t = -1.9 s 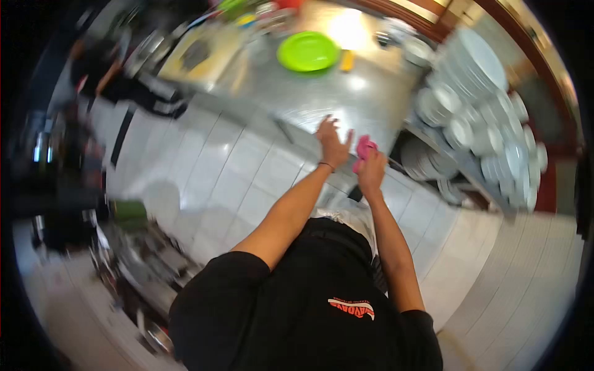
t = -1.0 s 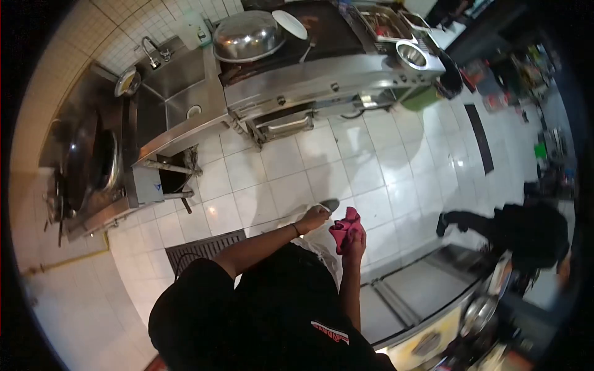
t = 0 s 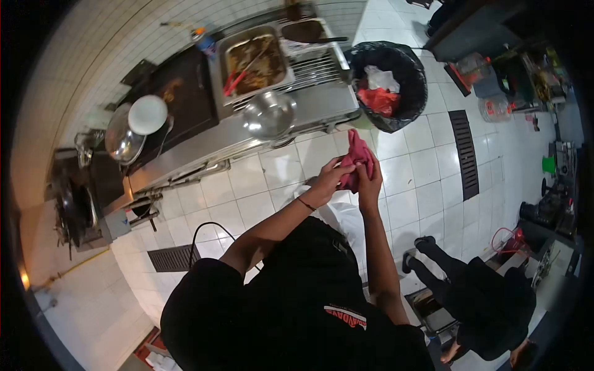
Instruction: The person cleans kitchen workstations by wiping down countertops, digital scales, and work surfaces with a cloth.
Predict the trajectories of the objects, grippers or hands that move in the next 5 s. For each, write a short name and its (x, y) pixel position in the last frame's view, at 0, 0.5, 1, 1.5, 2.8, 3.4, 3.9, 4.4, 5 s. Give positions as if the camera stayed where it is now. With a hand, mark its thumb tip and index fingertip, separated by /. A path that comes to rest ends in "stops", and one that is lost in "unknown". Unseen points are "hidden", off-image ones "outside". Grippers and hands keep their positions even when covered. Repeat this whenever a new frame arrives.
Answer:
pink cloth: (356, 160) (481, 138) (512, 140) (537, 152) (557, 150) (557, 135) (557, 131) (557, 109) (553, 99)
left hand: (351, 166)/(349, 158) (480, 139)/(473, 137) (513, 141)/(508, 140) (536, 151)/(534, 150) (556, 150)/(555, 148) (557, 135)/(555, 134) (559, 112)/(558, 105) (558, 102)/(557, 97) (559, 99)/(558, 95)
right hand: (360, 163)/(366, 149) (486, 140)/(487, 132) (515, 142)/(515, 139) (538, 154)/(538, 155) (558, 150)/(558, 153) (558, 137)/(557, 136) (558, 132)/(558, 132) (557, 111)/(557, 109) (552, 101)/(552, 97)

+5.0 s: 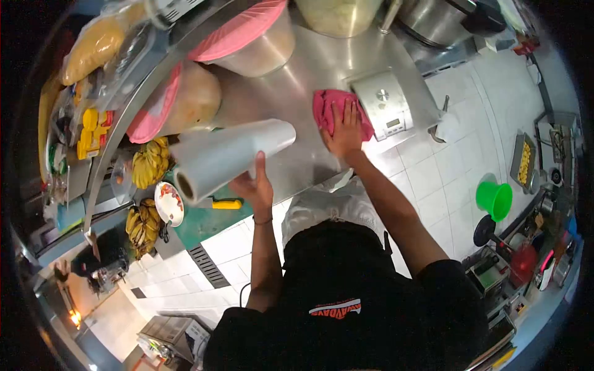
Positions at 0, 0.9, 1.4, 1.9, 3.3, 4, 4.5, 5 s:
pink cloth: (340, 112) (325, 126) (278, 172) (311, 159) (449, 159) (415, 104) (372, 56) (440, 164)
roll of plastic wrap: (237, 156) (185, 220) (201, 188) (218, 115) (220, 108) stops
silver digital kitchen scale: (383, 105) (383, 105) (383, 105) (383, 105) (387, 107) (382, 111) (332, 155) (310, 159)
left hand: (261, 153)/(233, 149) (196, 214)/(183, 213) (221, 184)/(204, 180) (236, 122)/(212, 119) (381, 106)/(373, 109) (367, 110)/(368, 117) (311, 171)/(317, 170) (290, 175)/(296, 173)
right hand: (323, 127)/(335, 102) (311, 142)/(313, 120) (273, 198)/(263, 182) (293, 180)/(296, 156) (449, 160)/(454, 155) (416, 108)/(419, 102) (354, 63)/(361, 48) (440, 159)/(438, 155)

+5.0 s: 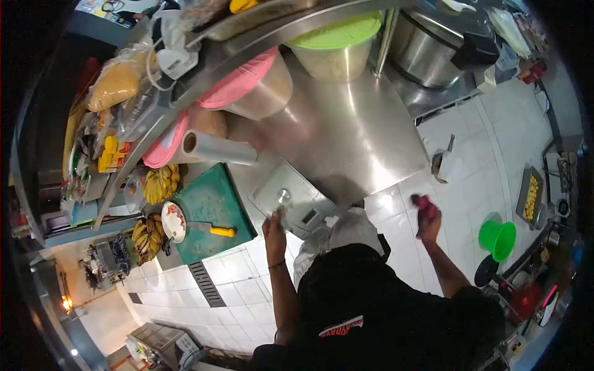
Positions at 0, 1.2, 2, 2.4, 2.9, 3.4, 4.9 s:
pink cloth: (424, 210) (408, 237) (385, 164) (365, 150) (357, 145) (386, 150) (325, 175)
silver digital kitchen scale: (291, 201) (301, 199) (333, 160) (336, 152) (338, 150) (347, 143) (347, 143)
left hand: (273, 214)/(281, 212) (282, 204)/(286, 207) (320, 164)/(315, 174) (317, 162)/(319, 163) (322, 166)/(319, 160) (321, 167)/(319, 164) (295, 166)/(294, 165)
right hand: (424, 205)/(423, 200) (407, 235)/(406, 235) (375, 158)/(386, 151) (357, 155)/(363, 143) (350, 155)/(350, 145) (378, 153)/(378, 138) (317, 189)/(311, 174)

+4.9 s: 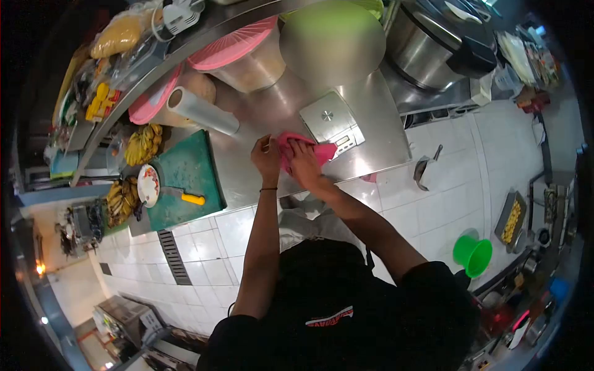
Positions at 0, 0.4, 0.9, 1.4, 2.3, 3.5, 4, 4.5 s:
pink cloth: (303, 152) (404, 256) (359, 196) (360, 177) (388, 140) (377, 147) (369, 144) (370, 147)
left hand: (274, 138)/(273, 138) (283, 130)/(281, 128) (311, 117)/(304, 108) (300, 146)/(297, 129) (339, 149)/(317, 119) (330, 143)/(321, 109) stops
right hand: (292, 165)/(289, 149) (389, 245)/(392, 249) (360, 199)/(370, 192) (364, 173)/(372, 171) (382, 138)/(387, 132) (369, 155)/(365, 146) (362, 148)/(359, 137) (363, 141)/(365, 136)

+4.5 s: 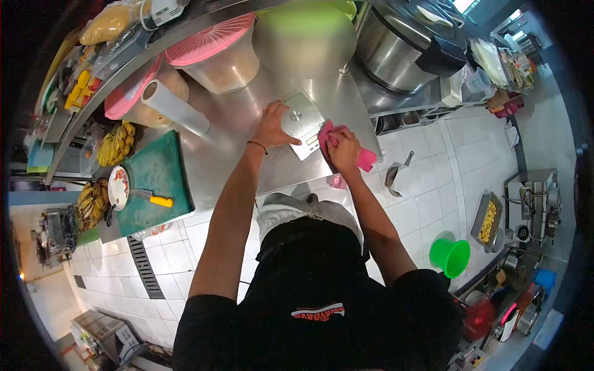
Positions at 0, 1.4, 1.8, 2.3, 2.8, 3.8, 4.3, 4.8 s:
pink cloth: (340, 145) (337, 136) (338, 134) (331, 164) (322, 172) (325, 159) (320, 149) (328, 142)
right hand: (332, 139)/(334, 134) (328, 130)/(336, 122) (328, 128)/(339, 123) (331, 165)/(335, 157) (315, 172)/(315, 162) (321, 156)/(326, 153) (309, 150)/(314, 151) (317, 136)/(321, 137)

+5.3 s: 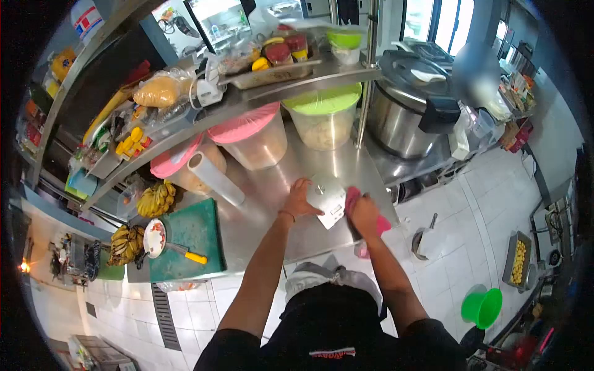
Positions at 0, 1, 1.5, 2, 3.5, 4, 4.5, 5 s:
pink cloth: (360, 208) (388, 200) (346, 227) (398, 202) (344, 280) (373, 312) (448, 315) (436, 352)
silver digital kitchen scale: (328, 199) (325, 196) (316, 177) stops
left hand: (320, 214)/(312, 181) (314, 210)/(308, 171) (304, 198)/(293, 179) (288, 286)/(275, 277) (279, 300)/(281, 300) (360, 320)/(358, 319) (424, 325)/(421, 324) (416, 265)/(415, 258)
right hand: (355, 203)/(359, 202) (382, 198)/(391, 189) (348, 240)/(343, 226) (394, 198)/(397, 196) (349, 277)/(350, 277) (383, 308)/(384, 308) (453, 313)/(451, 313) (445, 353)/(441, 348)

